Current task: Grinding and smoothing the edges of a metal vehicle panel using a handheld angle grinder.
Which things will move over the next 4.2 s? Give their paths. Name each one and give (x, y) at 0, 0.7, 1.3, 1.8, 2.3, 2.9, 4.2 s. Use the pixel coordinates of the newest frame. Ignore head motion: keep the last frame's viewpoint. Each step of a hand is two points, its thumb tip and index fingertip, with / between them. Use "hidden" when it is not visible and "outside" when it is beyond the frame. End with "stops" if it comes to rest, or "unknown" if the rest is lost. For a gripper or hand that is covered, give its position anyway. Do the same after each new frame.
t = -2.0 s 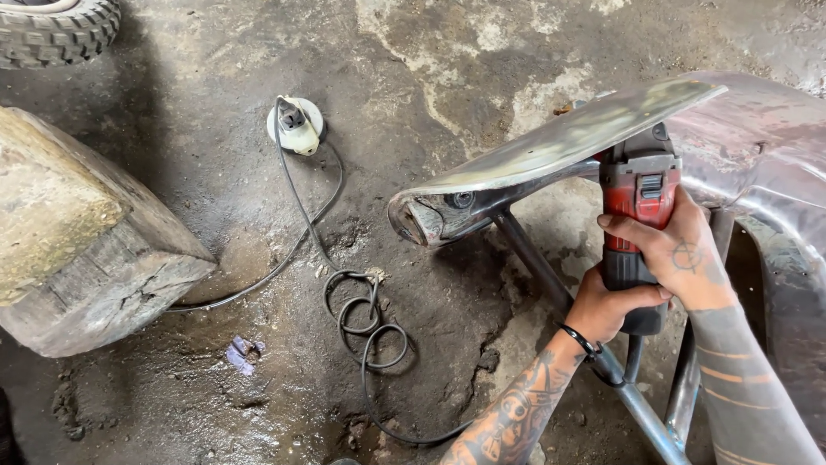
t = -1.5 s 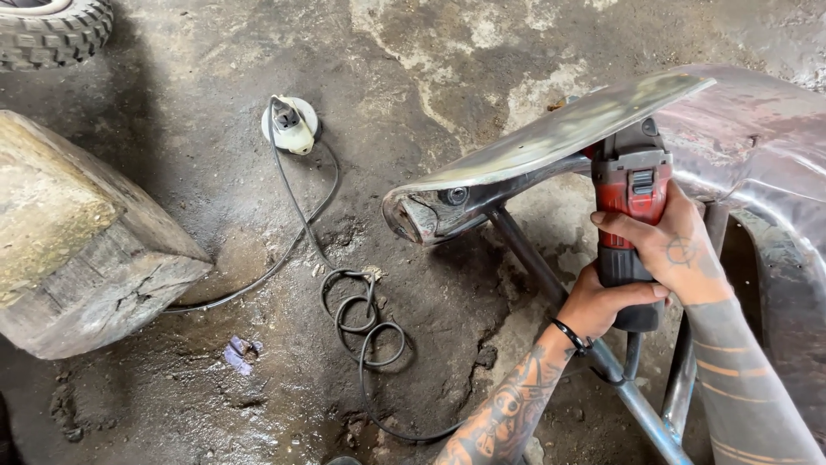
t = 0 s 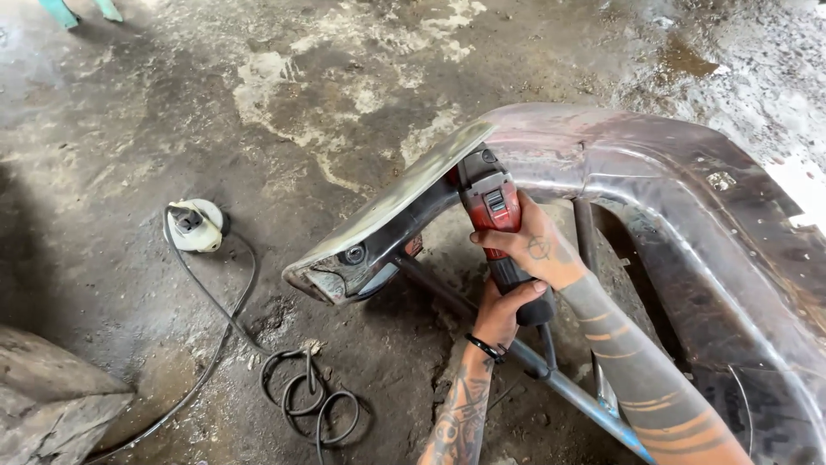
left hand: (545, 285)/(532, 262) (550, 282)/(537, 266) (551, 285)/(540, 275) (554, 280)/(540, 272) (555, 280)/(541, 270) (550, 278)/(546, 275) (547, 296)/(540, 287)
right hand: (463, 238)/(489, 216) (474, 238)/(500, 214) (465, 241)/(494, 218) (467, 243)/(494, 221) (460, 240)/(486, 218) (476, 236)/(492, 217) (475, 250)/(490, 228)

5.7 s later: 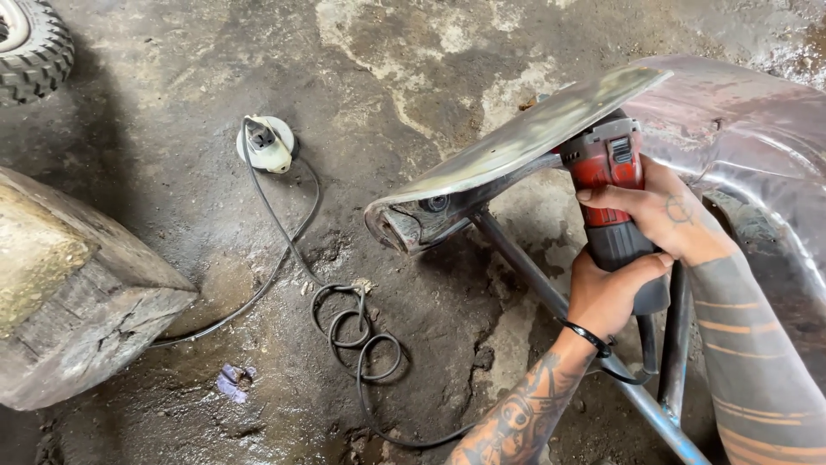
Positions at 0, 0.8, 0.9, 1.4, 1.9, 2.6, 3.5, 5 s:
left hand: (668, 257)/(649, 251) (659, 260)/(643, 254) (660, 257)/(644, 252) (657, 257)/(644, 250) (657, 257)/(645, 254) (653, 260)/(641, 256) (660, 259)/(648, 256) (639, 271)/(630, 261)

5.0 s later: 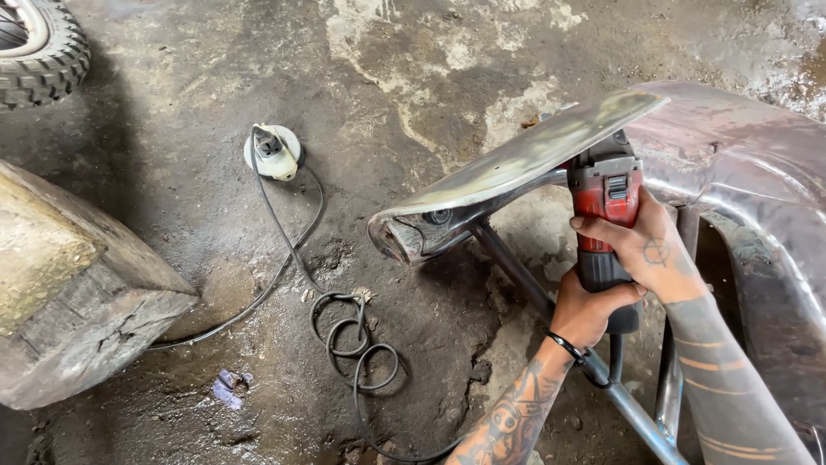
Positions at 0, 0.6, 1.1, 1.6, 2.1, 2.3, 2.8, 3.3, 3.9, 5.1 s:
red and black angle grinder: (607, 214) (609, 213) (620, 212) (666, 211) (655, 213) (645, 201) (683, 216) (702, 211) (689, 197) (712, 191)
left hand: (638, 289)/(628, 278) (661, 281)/(645, 277) (674, 286)/(654, 280) (705, 302)/(663, 279) (712, 305)/(651, 278) (687, 286)/(631, 263) (733, 306)/(688, 284) (728, 305)/(697, 288) (708, 283)/(681, 269) (754, 275)/(720, 262)
right hand: (577, 224)/(592, 206) (584, 220)/(588, 208) (594, 219)/(596, 213) (652, 213)/(643, 211) (631, 219)/(630, 215) (624, 210)/(621, 209) (657, 212)/(649, 229) (670, 190)/(661, 218) (663, 181)/(659, 213) (683, 181)/(679, 215)

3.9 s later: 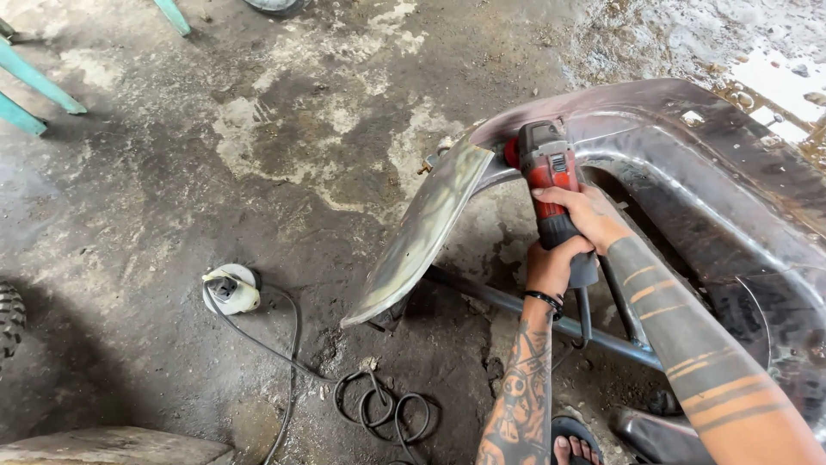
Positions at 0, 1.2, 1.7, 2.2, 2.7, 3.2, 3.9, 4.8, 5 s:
red and black angle grinder: (554, 191) (567, 177) (539, 190) (568, 177) (558, 180) stops
left hand: (595, 247)/(579, 237) (619, 226)/(600, 220) (600, 232)/(581, 221) (612, 233)/(596, 222) (607, 232)/(595, 223) (601, 235)/(592, 228) stops
right hand: (529, 195)/(543, 208) (544, 182)/(558, 198) (520, 200)/(533, 206) (541, 184)/(554, 195) (530, 189)/(548, 194) stops

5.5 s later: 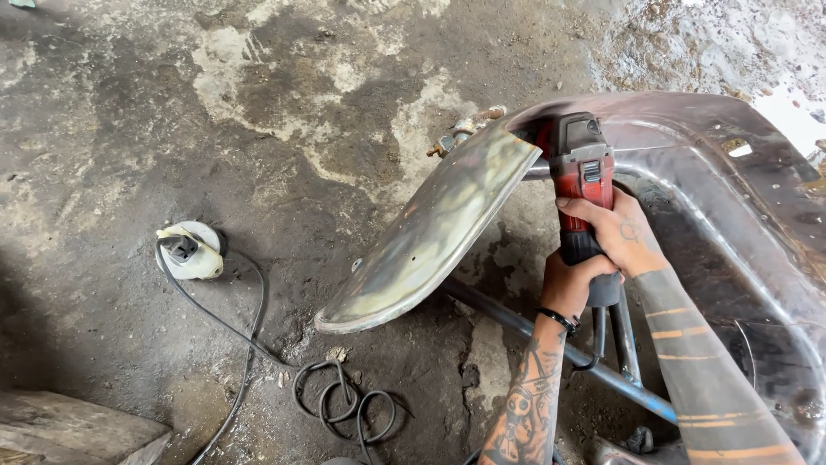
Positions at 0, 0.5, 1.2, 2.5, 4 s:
right hand: (559, 203)/(576, 208) (561, 206)/(577, 211) (560, 210)/(580, 214) (551, 215)/(574, 215) (547, 217)/(571, 217)

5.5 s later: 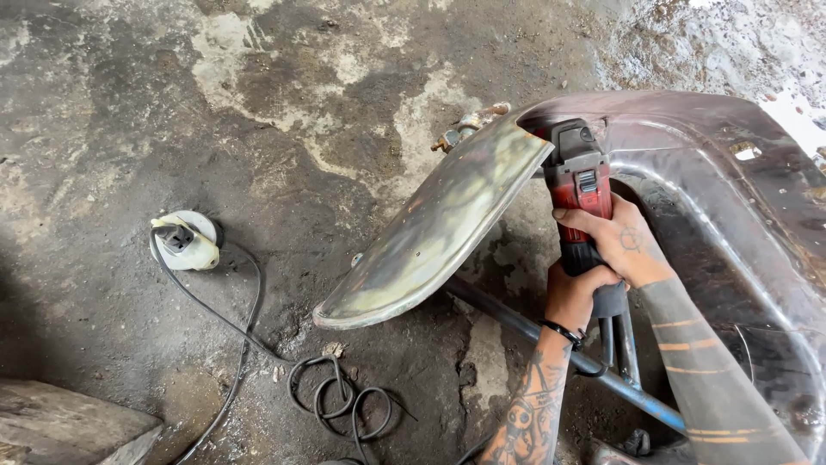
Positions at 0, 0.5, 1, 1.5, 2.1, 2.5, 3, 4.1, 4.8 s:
red and black angle grinder: (582, 205) (579, 204) (581, 203) (580, 203) (577, 205) (586, 201) (583, 198) (627, 208) (585, 214)
left hand: (619, 276)/(609, 268) (617, 272)/(606, 264) (613, 276)/(601, 265) (612, 277)/(604, 261) (599, 274)/(582, 256) (608, 275)/(594, 270) (605, 270)/(588, 261) (660, 286)/(649, 274) (621, 281)/(610, 273)
right hand: (552, 215)/(574, 215) (549, 214)/(571, 216) (556, 208)/(572, 212) (553, 212)/(570, 211) (574, 214)/(583, 211) (581, 220)/(586, 219) (570, 214)/(577, 213) (593, 215)/(615, 219) (560, 224)/(581, 223)

